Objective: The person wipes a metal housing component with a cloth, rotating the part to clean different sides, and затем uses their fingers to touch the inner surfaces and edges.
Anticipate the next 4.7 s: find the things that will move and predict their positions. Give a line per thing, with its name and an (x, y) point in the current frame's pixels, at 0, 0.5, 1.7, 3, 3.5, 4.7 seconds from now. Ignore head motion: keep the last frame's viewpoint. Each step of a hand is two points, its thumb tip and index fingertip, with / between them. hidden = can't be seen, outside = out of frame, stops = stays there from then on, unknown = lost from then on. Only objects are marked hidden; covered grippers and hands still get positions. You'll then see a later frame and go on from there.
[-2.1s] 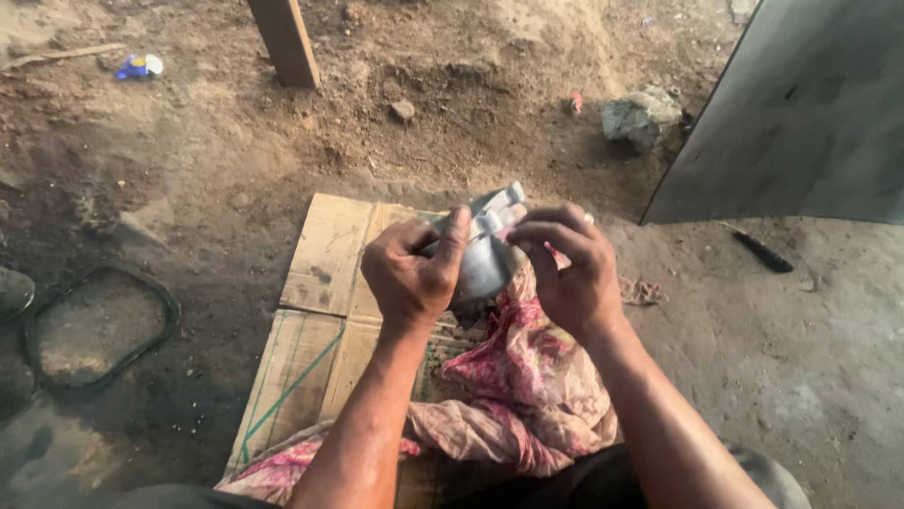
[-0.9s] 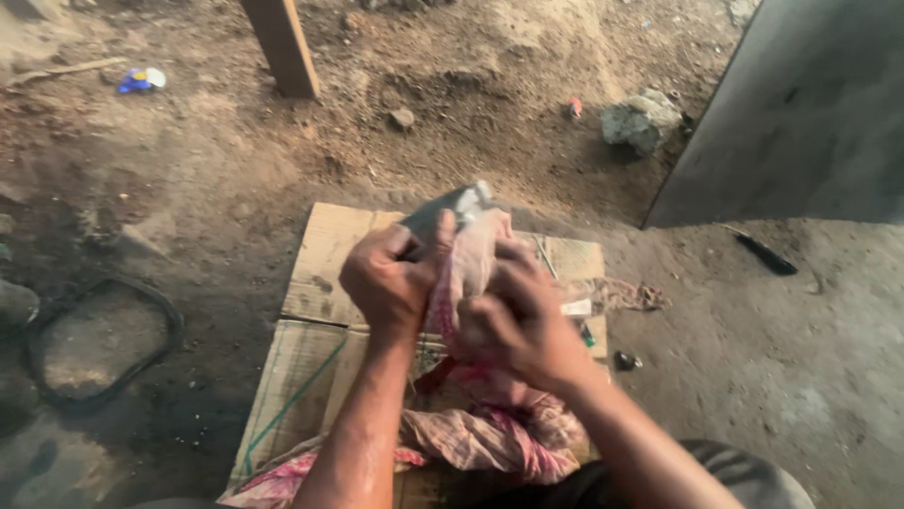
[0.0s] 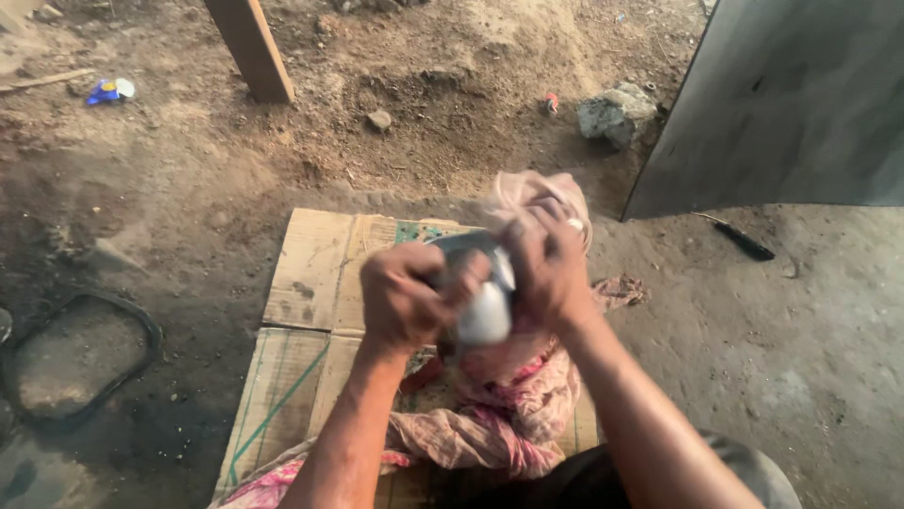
silver metal housing cover: (477, 290) (451, 268) (431, 205) (418, 266) (424, 279) (408, 203)
pink and beige cloth: (516, 370) (549, 346) (444, 293) (529, 360) (534, 372) (458, 304)
left hand: (479, 256)/(434, 294) (428, 237)/(391, 278) (382, 205)/(376, 264) (294, 237)/(355, 232) (311, 239)/(382, 228) (329, 199)/(390, 208)
right hand: (522, 222)/(513, 228) (591, 208)/(565, 197) (439, 345)/(431, 319) (537, 246)/(519, 227) (538, 263)/(536, 240) (458, 357)/(448, 337)

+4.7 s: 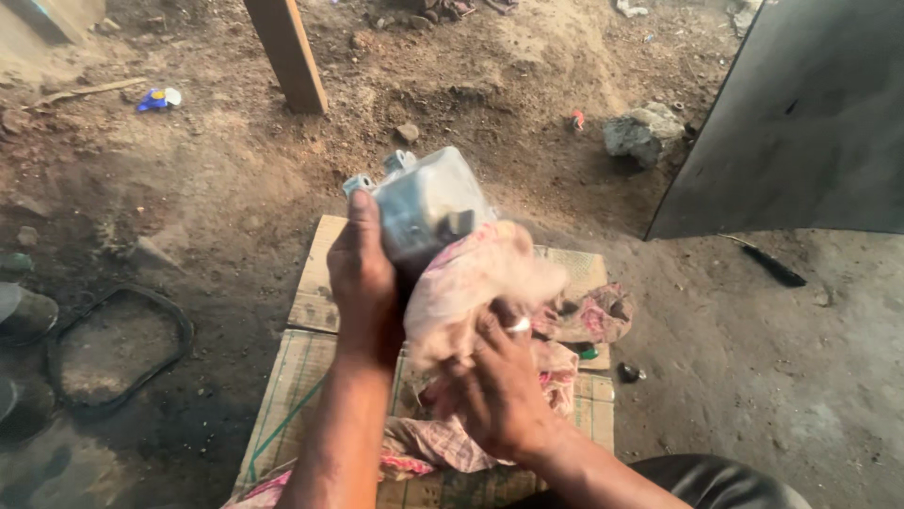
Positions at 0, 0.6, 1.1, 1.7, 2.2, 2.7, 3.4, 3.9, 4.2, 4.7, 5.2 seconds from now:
silver metal housing cover: (428, 208) (501, 212) (478, 223) (440, 233) (466, 271) (466, 251) (459, 281) (457, 289) (452, 288) (451, 292) (460, 293)
pink and beige cloth: (473, 304) (523, 396) (525, 372) (501, 399) stops
left hand: (353, 202)/(411, 213) (534, 264)/(509, 285) (435, 212)/(458, 232) (339, 206)/(392, 209) (433, 218)/(444, 266) (415, 207)/(439, 244) (444, 210)/(452, 259) (446, 211)/(449, 259) (449, 216)/(437, 268) (446, 214)/(441, 265) (452, 216)/(435, 274)
right hand: (470, 361)/(461, 341) (575, 238)/(546, 228) (538, 259)/(549, 246) (464, 368)/(468, 370) (499, 278)/(483, 285) (509, 252)/(497, 239) (513, 258)/(491, 262) (501, 261)/(485, 266) (503, 265)/(479, 272) (505, 267)/(489, 267) (510, 281)/(493, 273)

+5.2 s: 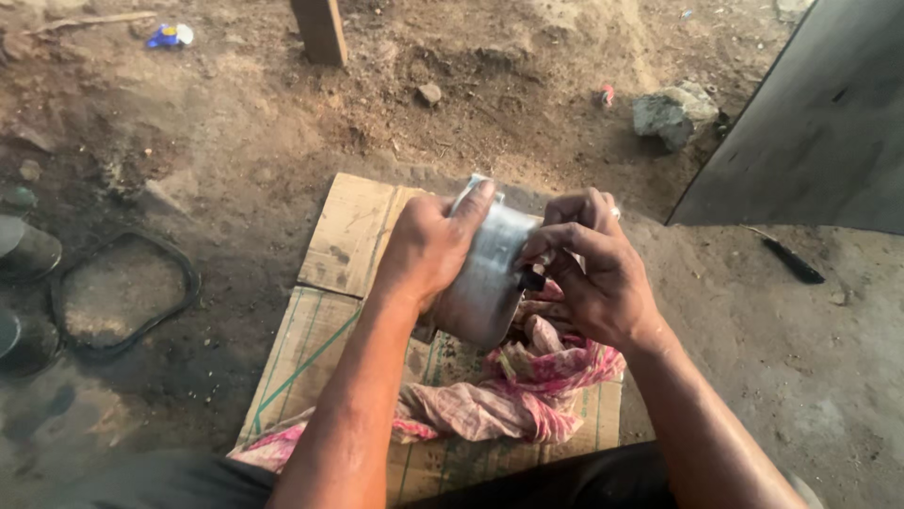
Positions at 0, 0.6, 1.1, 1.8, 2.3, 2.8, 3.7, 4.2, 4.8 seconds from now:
silver metal housing cover: (487, 273) (463, 275) (459, 281) stops
left hand: (487, 191)/(462, 251) (476, 201)/(448, 242) (476, 206)/(450, 238) (472, 207)/(439, 242) (474, 210)/(437, 249) (474, 208)/(438, 242) (474, 208)/(438, 243) (473, 213)/(435, 253) (474, 214)/(437, 241)
right hand: (542, 263)/(527, 254) (516, 290)/(492, 291) (517, 270)/(489, 266) (523, 256)/(497, 256) (524, 265)/(498, 262) (519, 268)/(500, 261) (507, 273)/(486, 265) (526, 271)/(505, 259) (522, 271)/(499, 263)

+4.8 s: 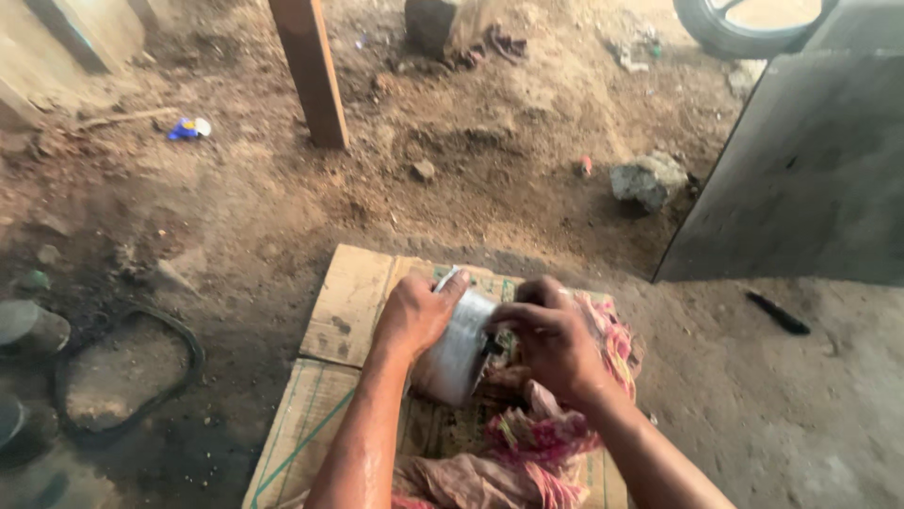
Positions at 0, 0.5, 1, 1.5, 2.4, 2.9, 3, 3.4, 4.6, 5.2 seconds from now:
silver metal housing cover: (458, 344) (455, 340) (447, 334) (448, 330) (441, 334) (439, 329) (442, 333) (447, 330) (450, 343) (445, 344)
small reddish sandpaper piece: hidden hidden (489, 314) (483, 298) (479, 306) (479, 332) (477, 309) (480, 281) (483, 296) hidden
left hand: (467, 274)/(435, 300) (465, 272)/(434, 304) (455, 266)/(431, 301) (452, 262)/(430, 296) (446, 264)/(424, 301) (441, 259)/(427, 289) (443, 265)/(428, 294) (449, 264)/(428, 294) (463, 271)/(436, 297) (476, 276)/(456, 304)
right hand: (513, 325)/(491, 319) (496, 343)/(476, 337) (490, 318)/(482, 309) (488, 303)/(480, 296) (484, 307)/(480, 301) (481, 330)/(487, 322) (480, 312)/(495, 314) (485, 301)/(495, 294) (496, 299)/(496, 288) (494, 321)/(473, 326)

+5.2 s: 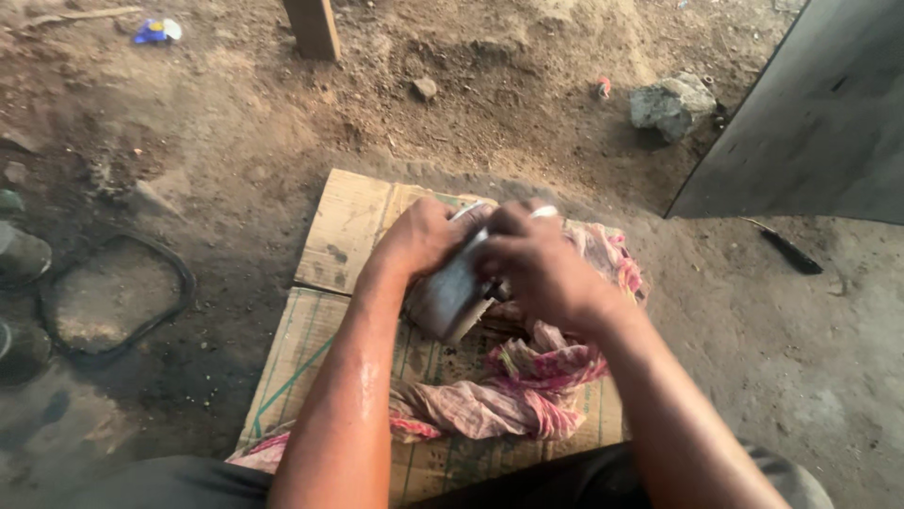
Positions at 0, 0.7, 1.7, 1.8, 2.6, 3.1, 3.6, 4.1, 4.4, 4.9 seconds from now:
silver metal housing cover: (451, 287) (452, 291) (448, 285) (452, 285) (453, 285) (444, 289) (449, 240) (503, 216) (508, 222) (474, 190)
pink and beige cloth: (537, 370) (537, 370) (537, 370) (537, 370) (537, 370) (537, 370) (551, 370) (533, 367) (528, 363) (524, 346)
left hand: (487, 215)/(462, 246) (490, 215)/(458, 239) (483, 213)/(461, 236) (488, 215)/(458, 229) (486, 214)/(452, 238) (485, 210)/(464, 224) (435, 174)/(438, 213) (529, 205)/(516, 243) (494, 198)/(492, 232) (461, 179)/(467, 209)
right hand: (506, 265)/(484, 268) (502, 281)/(478, 277) (505, 280)/(478, 272) (507, 281)/(481, 266) (498, 270)/(481, 268) (484, 301)/(458, 294) (560, 271)/(584, 266) (568, 218)/(573, 210) (567, 244)/(592, 222) (553, 249)/(577, 209)

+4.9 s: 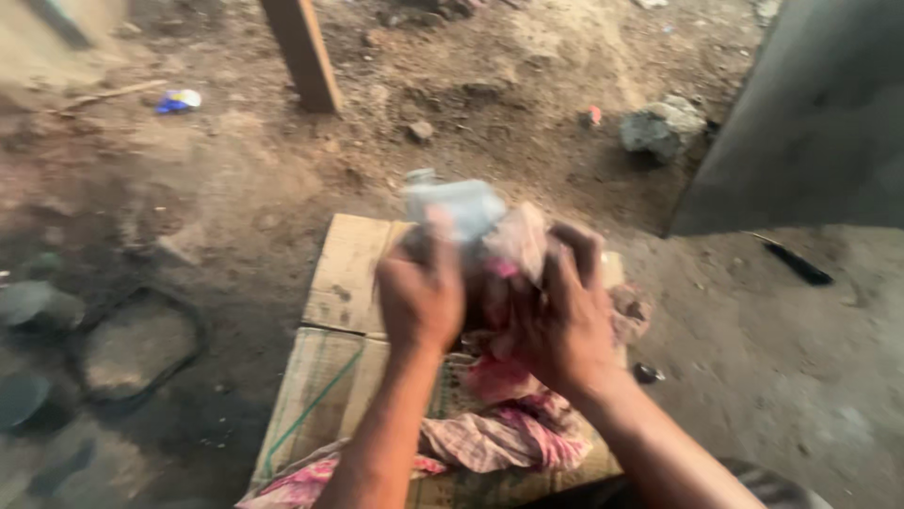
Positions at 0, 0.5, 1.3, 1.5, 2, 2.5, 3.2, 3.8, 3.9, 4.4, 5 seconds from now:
silver metal housing cover: (458, 223) (448, 244) (449, 278) (458, 299) (466, 308) (466, 320) (469, 321) (461, 328) stops
pink and beige cloth: (508, 370) (544, 381) (506, 407) (495, 426) stops
left hand: (442, 215)/(455, 241) (339, 211)/(392, 202) (393, 215)/(422, 247) (445, 232)/(435, 279) (476, 241)/(452, 281) (499, 250)/(491, 271) (505, 252)/(489, 269) (503, 256)/(484, 272) stops
right hand: (538, 274)/(558, 234) (562, 263)/(557, 248) (517, 388)/(500, 367) (570, 260)/(579, 249) (516, 278)/(510, 275) (503, 285)/(498, 284) (506, 303)/(483, 294) (481, 326)/(466, 309) (497, 316)/(472, 302) (486, 315)/(480, 314) (486, 311)/(471, 301)

